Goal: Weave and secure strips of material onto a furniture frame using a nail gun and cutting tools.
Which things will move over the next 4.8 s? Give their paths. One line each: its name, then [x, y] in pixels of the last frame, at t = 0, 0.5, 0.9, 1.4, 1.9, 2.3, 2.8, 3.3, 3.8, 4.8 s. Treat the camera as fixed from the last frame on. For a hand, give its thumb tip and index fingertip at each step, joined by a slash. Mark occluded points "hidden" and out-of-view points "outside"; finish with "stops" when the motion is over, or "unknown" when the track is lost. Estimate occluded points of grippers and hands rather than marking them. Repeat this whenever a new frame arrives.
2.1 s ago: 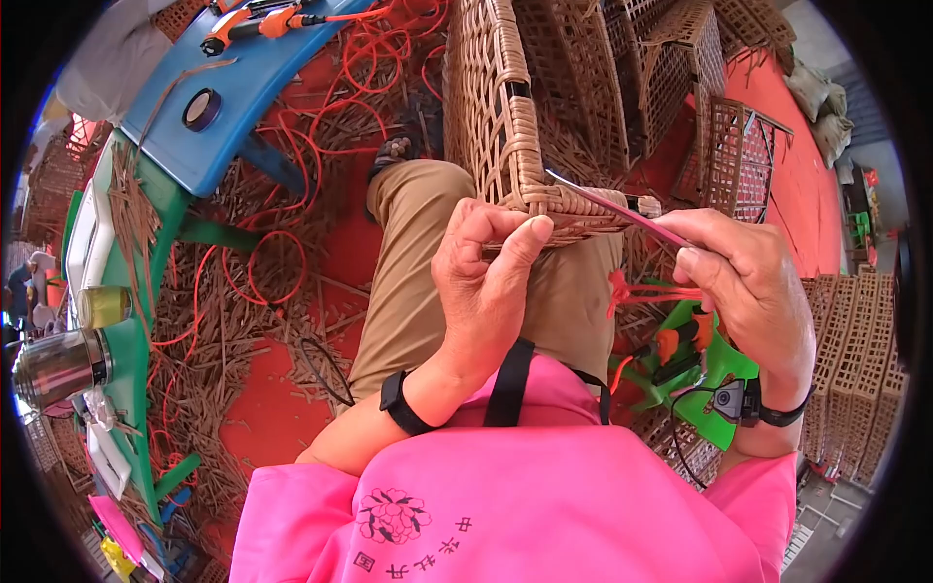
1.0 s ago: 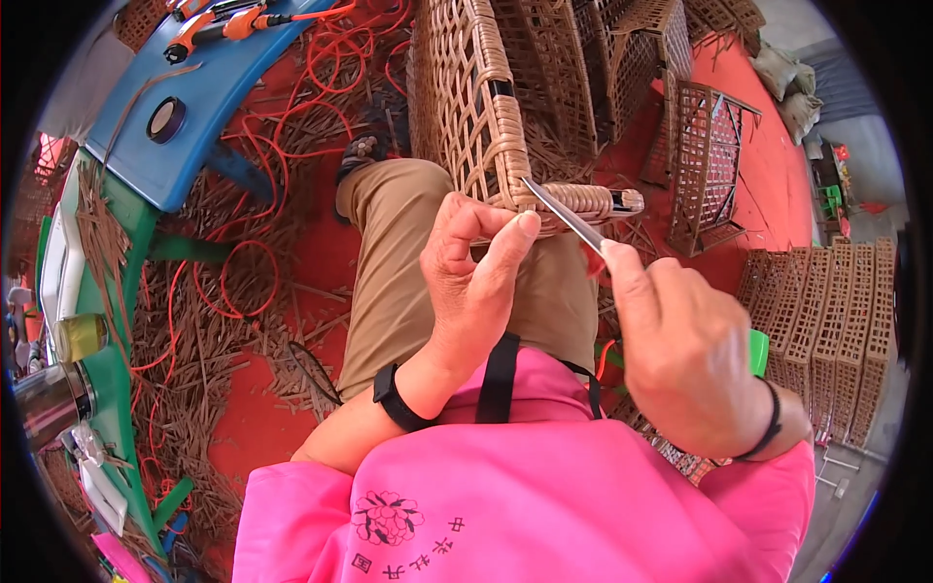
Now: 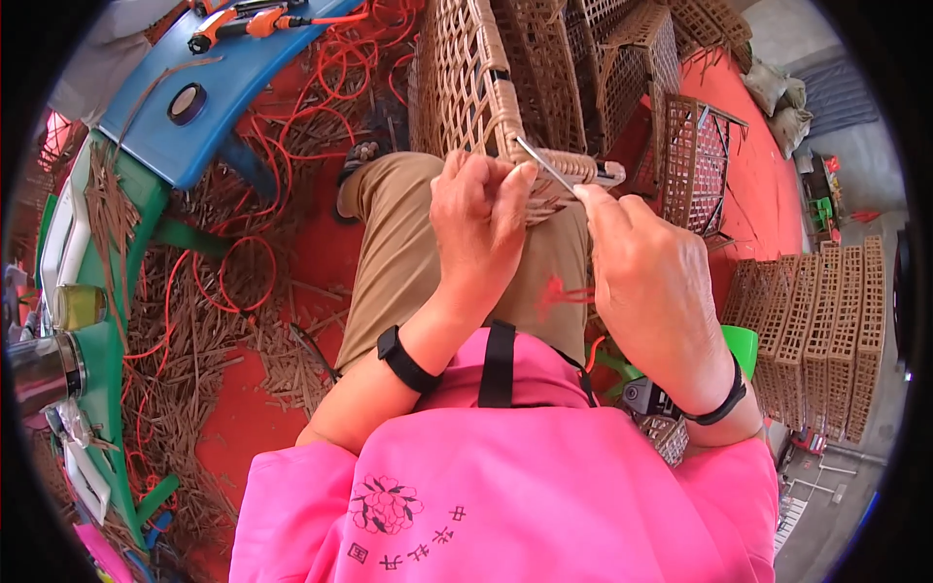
metal weaving blade with red cord: [558, 178] [559, 180] [560, 174] [563, 202] [576, 188] [575, 190] [560, 197] [594, 183] [617, 179] [601, 144]
left hand: [526, 172]/[506, 189] [527, 191]/[513, 193] [525, 177]/[510, 189] [528, 191]/[488, 160] [527, 206]/[490, 120] [517, 198]/[486, 109] [528, 192]/[488, 112] [537, 184]/[496, 105] stops
right hand: [605, 245]/[597, 194] [607, 249]/[597, 196] [607, 240]/[601, 194] [593, 247]/[573, 202] [606, 223]/[581, 194] [606, 225]/[581, 195] [586, 245]/[572, 208] [621, 201]/[587, 173] [668, 239]/[633, 192] [668, 148]/[626, 142]

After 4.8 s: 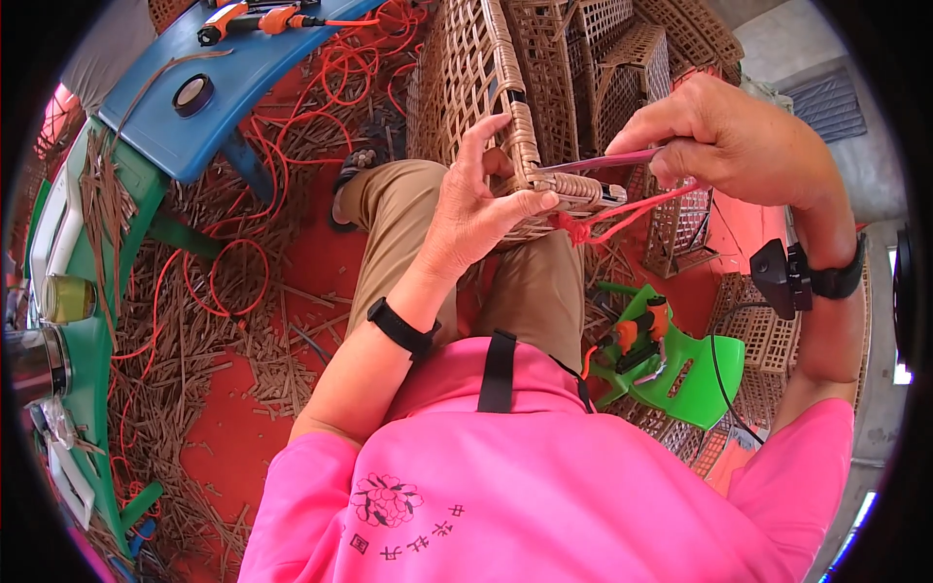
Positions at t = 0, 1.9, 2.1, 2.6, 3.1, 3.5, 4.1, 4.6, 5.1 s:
woven wicker furniture frame: [493, 114] [497, 113] [498, 115] [498, 116] [492, 116] [503, 112] [516, 129] [527, 152] [513, 137]
metal weaving blade with red cord: [612, 160] [613, 176] [614, 194] [619, 163] [602, 163] [581, 187] [650, 184] [633, 164] [627, 159]
left hand: [551, 200]/[509, 121] [555, 195]/[515, 118] [554, 196]/[512, 123] [553, 198]/[514, 122] [551, 191]/[511, 117] [549, 181]/[514, 116] [532, 203]/[493, 151] [516, 194]/[483, 168] [483, 212]/[471, 178]
right hand: [674, 166]/[635, 159] [654, 208]/[639, 197] [651, 217]/[635, 207] [663, 171]/[642, 168] [652, 168]/[638, 157] [622, 230]/[625, 220] [621, 231]/[622, 222] [602, 189]/[606, 181] [597, 189]/[602, 184]

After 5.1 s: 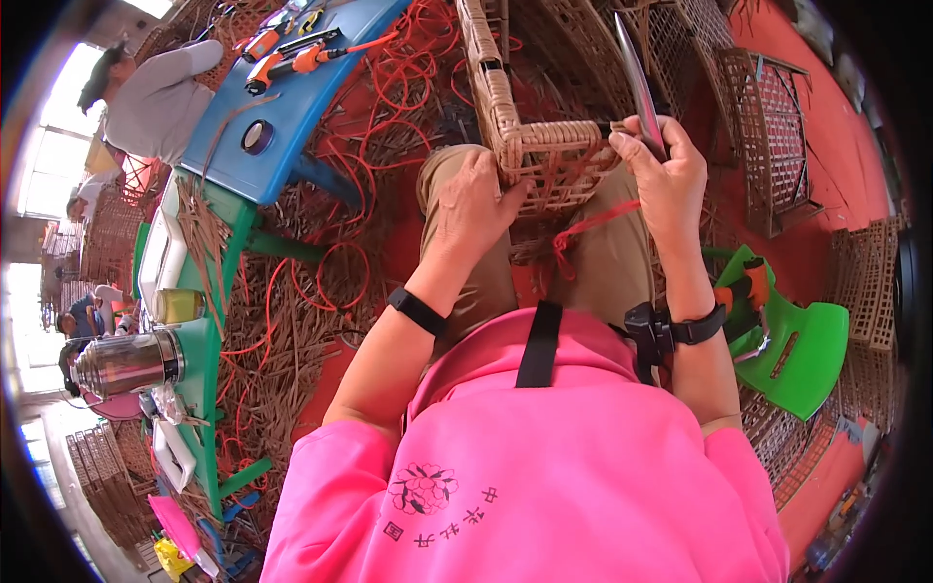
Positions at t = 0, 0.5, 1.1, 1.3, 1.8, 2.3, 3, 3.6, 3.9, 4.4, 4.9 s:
woven wicker furniture frame: [522, 105] [512, 98] [502, 88] [495, 86] [497, 85] [495, 84] [500, 85] [523, 86] [544, 86] [539, 96] [541, 99]
metal weaving blade with red cord: [641, 95] [654, 97] [597, 148] [588, 143] [580, 139] [559, 147] [584, 151] [734, 184] [739, 337] [789, 356] [765, 353]
left hand: [522, 183]/[503, 153] [524, 166]/[491, 141] [540, 149]/[518, 149] [541, 151]/[521, 149] [540, 147]/[519, 154] [535, 146]/[514, 139] [527, 139]/[509, 139] [471, 139]/[474, 138] [464, 140]/[469, 151] [454, 148]/[444, 158] [449, 144]/[453, 160]
right hand: [617, 135]/[625, 128] [649, 139]/[654, 129] [633, 180]/[618, 136] [622, 165]/[608, 132] [599, 160]/[592, 143] [591, 173]/[596, 164] [605, 187]/[603, 159] [711, 226]/[725, 205] [733, 344]/[732, 341] [781, 357]/[786, 362] [749, 352]/[756, 361]

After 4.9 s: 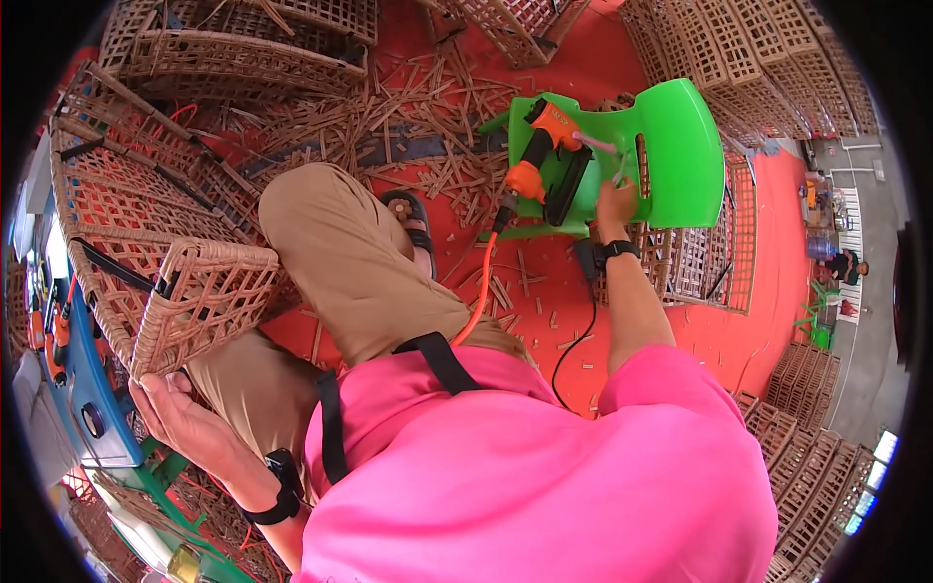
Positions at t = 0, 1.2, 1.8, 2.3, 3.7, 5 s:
woven wicker furniture frame: [163, 233] [132, 295] [120, 291] [110, 308] [121, 308] [122, 324]
orange pneumatic nail gun: [544, 156] [541, 148] [734, 102] [106, 552] [86, 498] [86, 461]
left hand: [144, 378]/[163, 370] [180, 339]/[172, 329] [179, 325]/[178, 318] [177, 329]/[174, 321] [185, 327]/[177, 318] [191, 334]/[156, 342]
right hand: [602, 183]/[617, 184] [555, 150]/[561, 151] [747, 110]/[724, 93] [148, 489]/[150, 365] [71, 437]/[81, 409] [84, 448]/[129, 311]

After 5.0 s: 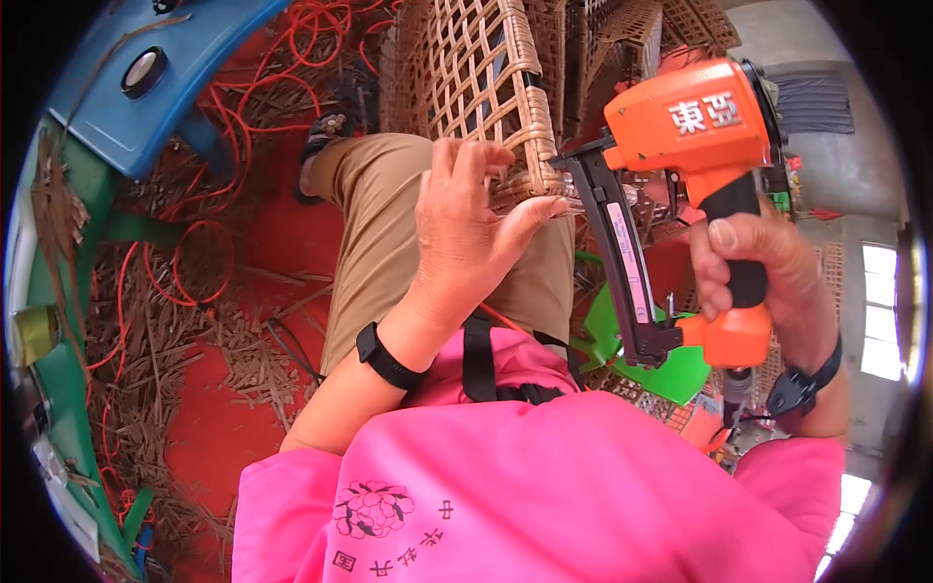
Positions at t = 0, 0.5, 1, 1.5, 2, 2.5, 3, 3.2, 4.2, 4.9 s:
woven wicker furniture frame: [481, 99] [527, 92] [547, 83] [535, 108] [547, 139] [506, 85] [417, 53] [396, 71] [588, 124] [574, 101]
orange pneumatic nail gun: [685, 197] [720, 277] [642, 297] [610, 294] [633, 300] stops
left hand: [548, 202]/[505, 159] [529, 185]/[524, 142] [515, 210]/[511, 171] [505, 181]/[490, 135] [505, 187]/[507, 128] [490, 109]/[454, 71] outside outside [538, 93]/[526, 63] outside
right hand: [718, 225]/[662, 195] [734, 304]/[704, 273] [633, 304]/[645, 287] [599, 297]/[618, 300] [599, 238]/[607, 210] [508, 191]/[521, 169] [391, 277]/[394, 252] [373, 338]/[362, 316] [704, 90]/[709, 82] [697, 178]/[705, 176]

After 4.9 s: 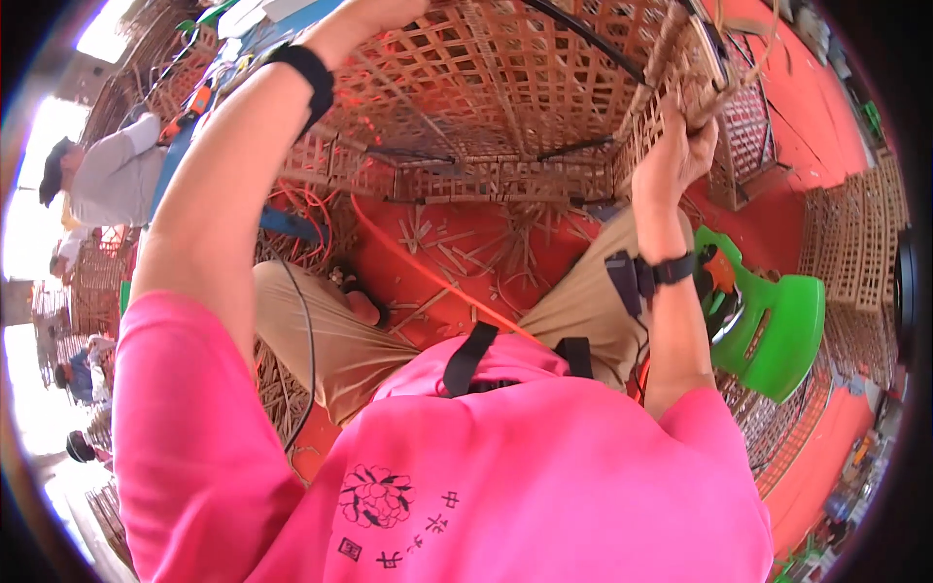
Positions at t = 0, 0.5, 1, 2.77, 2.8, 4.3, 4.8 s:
woven wicker furniture frame: [488, 95] [477, 133] [475, 188] [432, 170] [430, 173] stops
left hand: [429, 2]/outside [411, 41]/[438, 24] [467, 88]/[499, 94] [387, 212]/[393, 202] [387, 215]/[393, 205] [437, 212]/[425, 197] [436, 221]/[427, 200]
right hand: [674, 99]/[688, 92] [676, 205]/[669, 174] [633, 228]/[591, 186] [475, 260]/[476, 254] [459, 256]/[460, 244] [286, 107]/[323, 97] [292, 115]/[331, 110]

